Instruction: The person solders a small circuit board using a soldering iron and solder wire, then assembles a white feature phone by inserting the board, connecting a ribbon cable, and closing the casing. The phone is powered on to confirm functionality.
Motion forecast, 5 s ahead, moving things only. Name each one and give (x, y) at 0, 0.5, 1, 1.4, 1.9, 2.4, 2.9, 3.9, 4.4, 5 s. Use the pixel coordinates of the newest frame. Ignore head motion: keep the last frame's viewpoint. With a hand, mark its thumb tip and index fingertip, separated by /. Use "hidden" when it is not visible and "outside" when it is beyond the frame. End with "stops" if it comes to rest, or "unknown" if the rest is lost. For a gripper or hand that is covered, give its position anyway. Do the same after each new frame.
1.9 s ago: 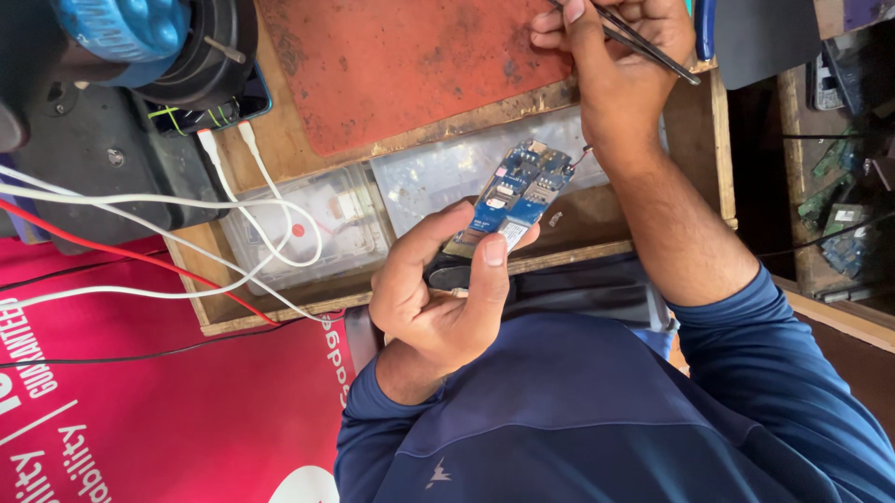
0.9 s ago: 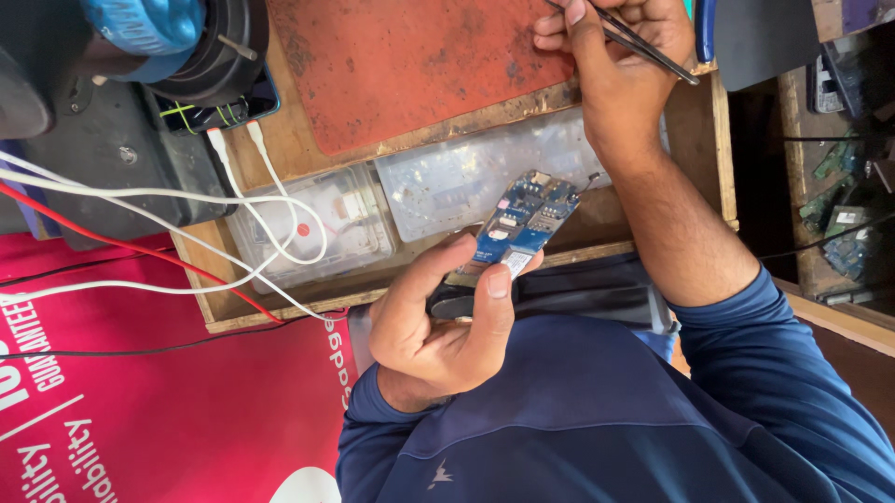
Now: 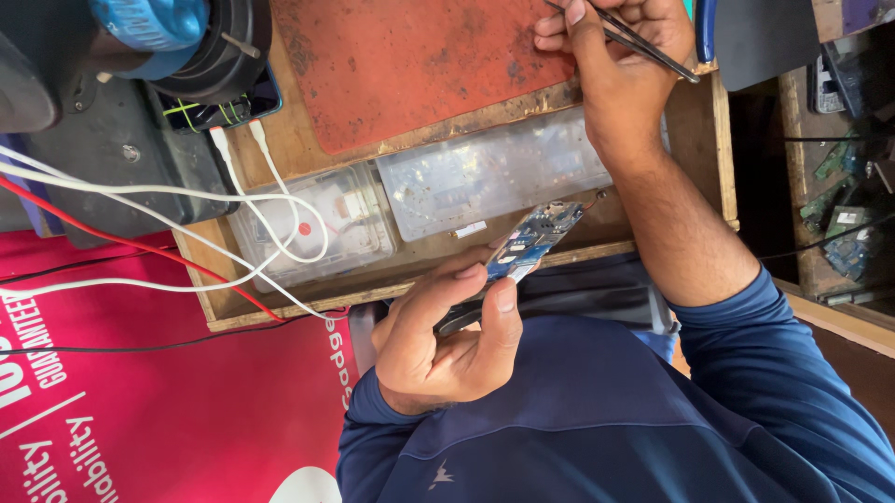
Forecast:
blue phone circuit board with screen and keypad: (523, 249) (457, 225) (398, 248) (366, 271) (377, 268) (446, 273) (468, 219) (511, 14) (747, 256) outside
metal tweezers: (646, 43) (607, 68) hidden hidden hidden hidden hidden hidden outside outside
wooden drawer with purple front: (459, 204) (459, 204) (459, 204) (452, 200) (446, 158) (453, 148) (452, 151) hidden hidden hidden
left hand: (506, 283)/(471, 270) (451, 253)/(418, 227) (393, 263)/(372, 233) (360, 289)/(336, 256) (371, 290)/(352, 250) (439, 297)/(419, 247) (471, 236)/(458, 200) (520, 14)/outside (768, 255)/(755, 227) outside
right hand: (577, 2)/(588, 3) (565, 18)/(573, 9) unknown

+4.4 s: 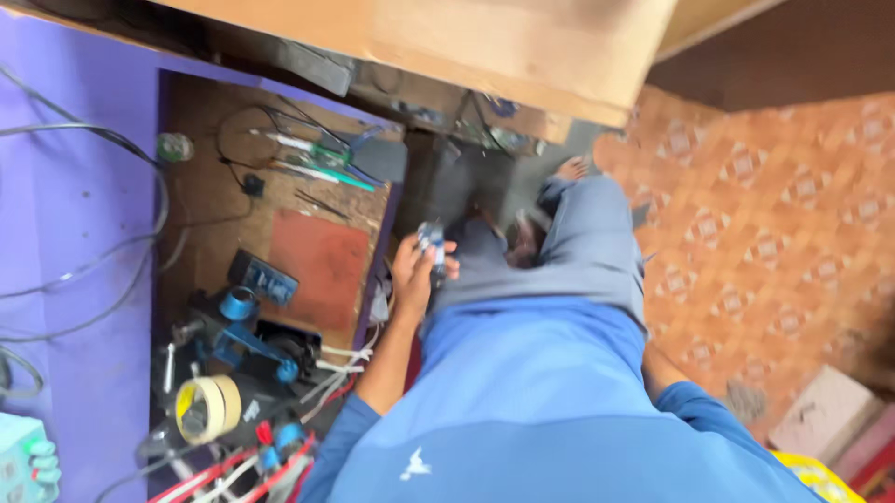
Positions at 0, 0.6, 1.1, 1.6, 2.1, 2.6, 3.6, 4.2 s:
blue phone circuit board with screen and keypad: (432, 249) (717, 187) outside outside outside outside outside outside
left hand: (431, 248)/(429, 235) (729, 196)/(723, 188) outside outside outside outside outside outside
right hand: (598, 290)/(605, 281) (764, 304)/(747, 305) (857, 280)/(825, 286) outside outside outside unknown

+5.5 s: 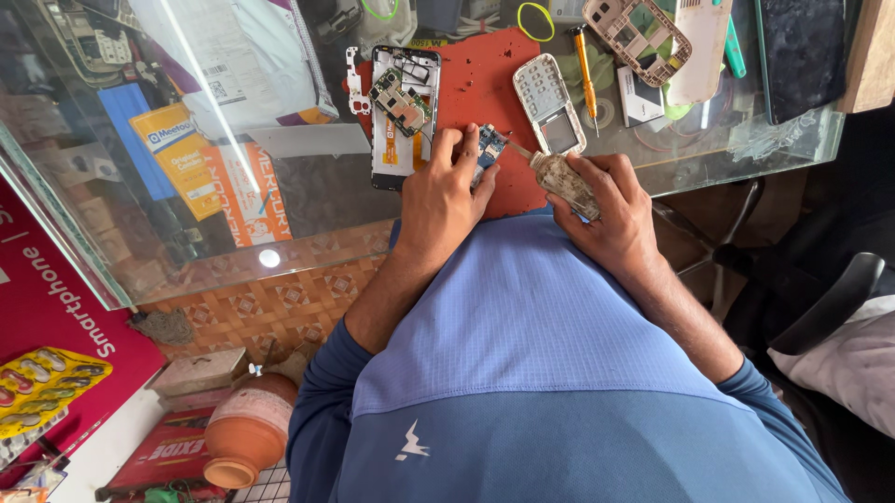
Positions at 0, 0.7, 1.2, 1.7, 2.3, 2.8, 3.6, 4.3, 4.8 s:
green toothbrush: (731, 35) (731, 35) (731, 35) (731, 35) (827, 8) (550, 178) (542, 182) (506, 187) (498, 186)

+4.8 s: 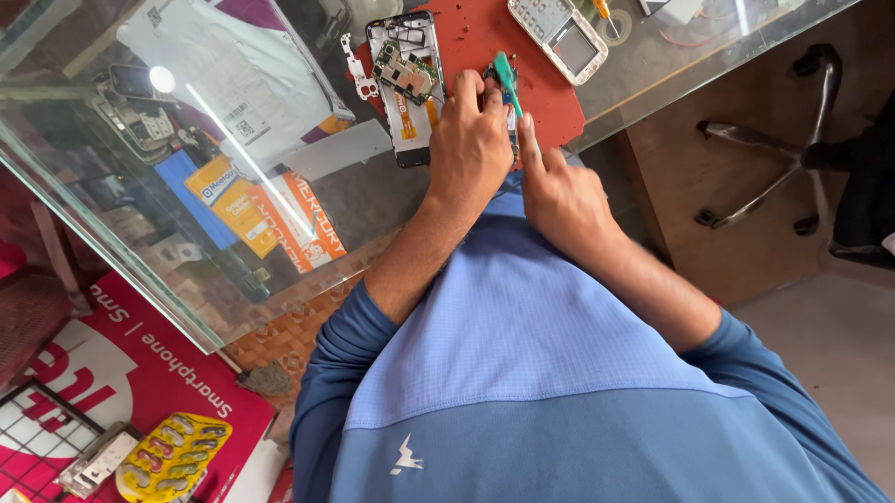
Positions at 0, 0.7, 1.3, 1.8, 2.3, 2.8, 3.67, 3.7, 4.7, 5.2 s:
blue phone circuit board with screen and keypad: (502, 95) (498, 97) (501, 92) (496, 86) (499, 89) (508, 92) (499, 85) (500, 86) (511, 114) (517, 125)
green toothbrush: (519, 112) (538, 118) (530, 96) (549, 106) (528, 91) (545, 106) (565, 111) (568, 117) outside outside
left hand: (507, 109)/(493, 86) (508, 108)/(491, 82) (513, 109)/(494, 87) (514, 105)/(490, 79) (512, 105)/(490, 79) (521, 105)/(506, 87) (521, 104)/(494, 81) (521, 104)/(494, 81) (524, 121)/(481, 76) (490, 112)/(528, 91)
right hand: (535, 177)/(529, 121) (560, 171)/(545, 120) (566, 152)/(543, 102) (577, 155)/(554, 106) (561, 147)/(539, 95) (567, 158)/(545, 106) (591, 165)/(567, 115) (596, 168)/(573, 118) outside (591, 57)/(573, 19)

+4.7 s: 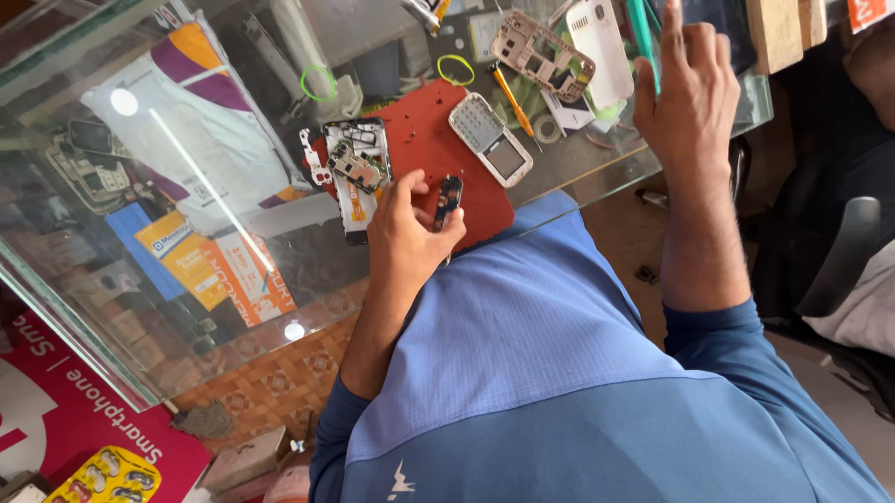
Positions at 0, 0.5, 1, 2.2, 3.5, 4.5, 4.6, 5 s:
blue phone circuit board with screen and keypad: (447, 207) (446, 227) (454, 214) (438, 205) (486, 129) (422, 182) (421, 184) (418, 192)
green toothbrush: (645, 39) (622, 25) stops
beige phone inner frame: (543, 56) (543, 56) (543, 56) (452, 140) (384, 194) (407, 183) stops
left hand: (459, 214)/(422, 173) (422, 217)/(458, 198) (472, 229)/(444, 167) (371, 196)/(418, 157) (356, 178)/(370, 140) (421, 203)/(361, 143) (420, 203)/(361, 146) (416, 193)/(373, 140)
right hand: (649, 62)/(671, 5) (501, 188)/(488, 154) (489, 196)/(482, 143) (479, 179)/(485, 103) (496, 136)/(492, 121) (448, 210)/(424, 194) (449, 212)/(422, 199) (443, 233)/(422, 210)

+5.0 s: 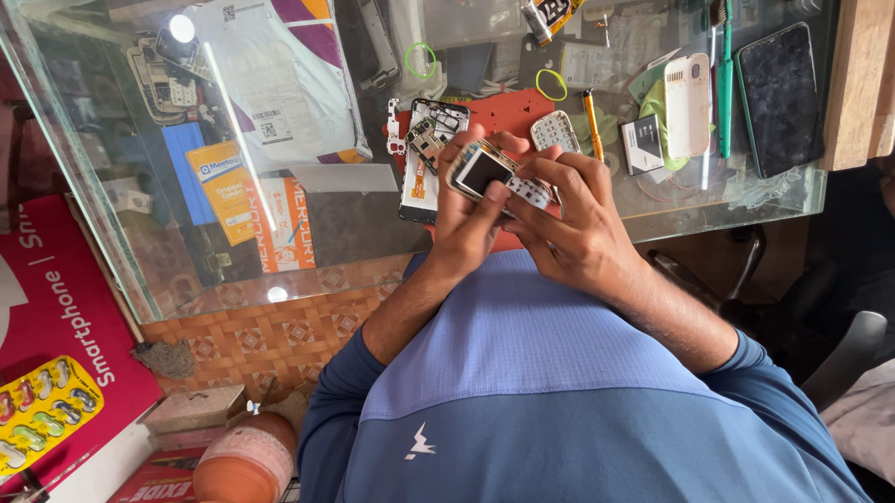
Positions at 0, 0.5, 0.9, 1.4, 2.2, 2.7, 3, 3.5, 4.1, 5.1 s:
blue phone circuit board with screen and keypad: (503, 182) (527, 201) (529, 241) (535, 223) (531, 213) (527, 223) (528, 228) (531, 222) (532, 208) (527, 199)
beige phone inner frame: (501, 176) (527, 190) (533, 229) (531, 212) (528, 207) (523, 212) (524, 215) (525, 210) (527, 201) (522, 195)
left hand: (501, 182)/(479, 122) (443, 214)/(477, 159) (522, 213)/(558, 209) (527, 219)/(553, 196) (530, 218)/(539, 183) (517, 209)/(546, 194) (518, 211)/(548, 194) (523, 213)/(547, 197) (528, 211)/(548, 186) (524, 211)/(526, 169)
right hand: (511, 228)/(504, 199) (573, 193)/(573, 167) (550, 225)/(537, 190) (548, 211)/(554, 195) (543, 201)/(555, 192) (538, 207)/(545, 195) (544, 208)/(542, 192) (536, 209)/(549, 202) (545, 207)/(556, 195) (542, 211)/(549, 192)

